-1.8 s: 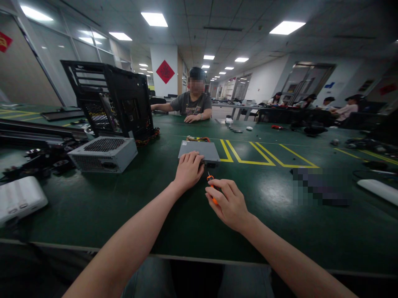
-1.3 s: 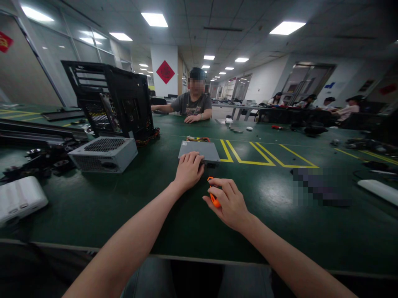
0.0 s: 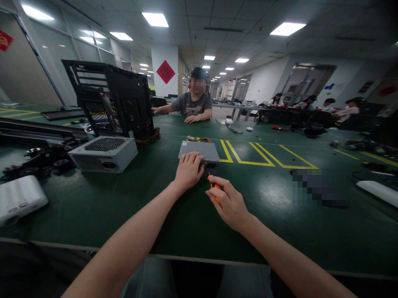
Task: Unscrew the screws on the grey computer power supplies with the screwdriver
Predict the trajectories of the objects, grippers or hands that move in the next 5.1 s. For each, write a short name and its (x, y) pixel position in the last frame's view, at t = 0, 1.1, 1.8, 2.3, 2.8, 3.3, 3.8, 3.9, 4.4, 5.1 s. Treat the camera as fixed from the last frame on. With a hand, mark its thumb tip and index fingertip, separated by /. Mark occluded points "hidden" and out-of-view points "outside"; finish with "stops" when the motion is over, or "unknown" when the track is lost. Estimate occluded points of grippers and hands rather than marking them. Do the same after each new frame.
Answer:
right hand: (212, 194)/(208, 192) (209, 197)/(207, 194) (207, 197)/(211, 188) (209, 195)/(213, 184) (211, 196)/(208, 193) (209, 194)/(213, 186) (211, 195)/(209, 190) stops

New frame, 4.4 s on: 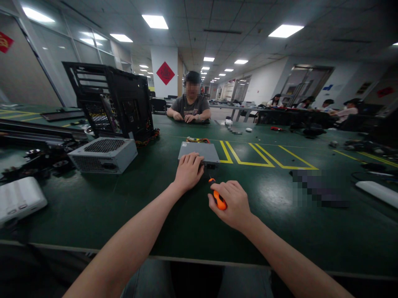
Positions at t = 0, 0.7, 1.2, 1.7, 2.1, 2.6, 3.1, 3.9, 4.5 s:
right hand: (211, 195)/(210, 190) (210, 196)/(210, 189) (208, 198)/(209, 194) (208, 201)/(209, 193) (220, 199)/(214, 194) (220, 201)/(213, 194) (215, 202)/(210, 201) (220, 195)/(219, 187) (217, 194)/(215, 190)

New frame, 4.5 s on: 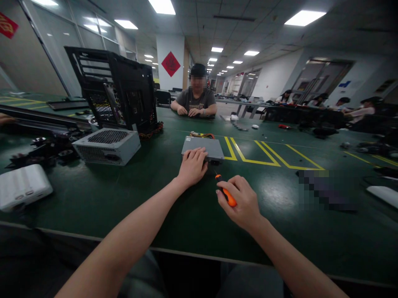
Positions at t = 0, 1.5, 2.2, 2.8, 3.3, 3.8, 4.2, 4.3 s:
right hand: (220, 191)/(218, 187) (214, 197)/(212, 191) (213, 197)/(212, 191) (213, 197)/(211, 191) (212, 195)/(213, 185) (210, 197)/(211, 191) stops

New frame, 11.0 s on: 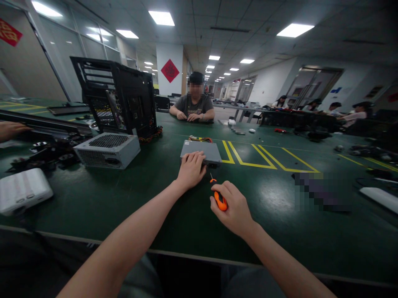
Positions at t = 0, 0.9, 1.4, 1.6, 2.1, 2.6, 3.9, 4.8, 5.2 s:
orange and black screwdriver: (216, 190) (219, 190) (217, 190) (219, 190) (217, 191) (218, 191) (219, 188) (216, 208) (219, 206)
left hand: (205, 166)/(206, 159) (205, 167)/(206, 159) (205, 166)/(206, 159) (205, 166)/(206, 159) (205, 166)/(206, 159) (205, 166)/(206, 159) (204, 165)/(206, 159) (203, 174)/(206, 168) (203, 174)/(206, 167)
right hand: (214, 198)/(212, 193) (214, 194)/(215, 187) (213, 196)/(212, 193) (214, 193)/(214, 185) (214, 196)/(213, 190) (212, 197)/(212, 190) (214, 193)/(215, 185) (214, 215)/(212, 208) (216, 213)/(216, 201)

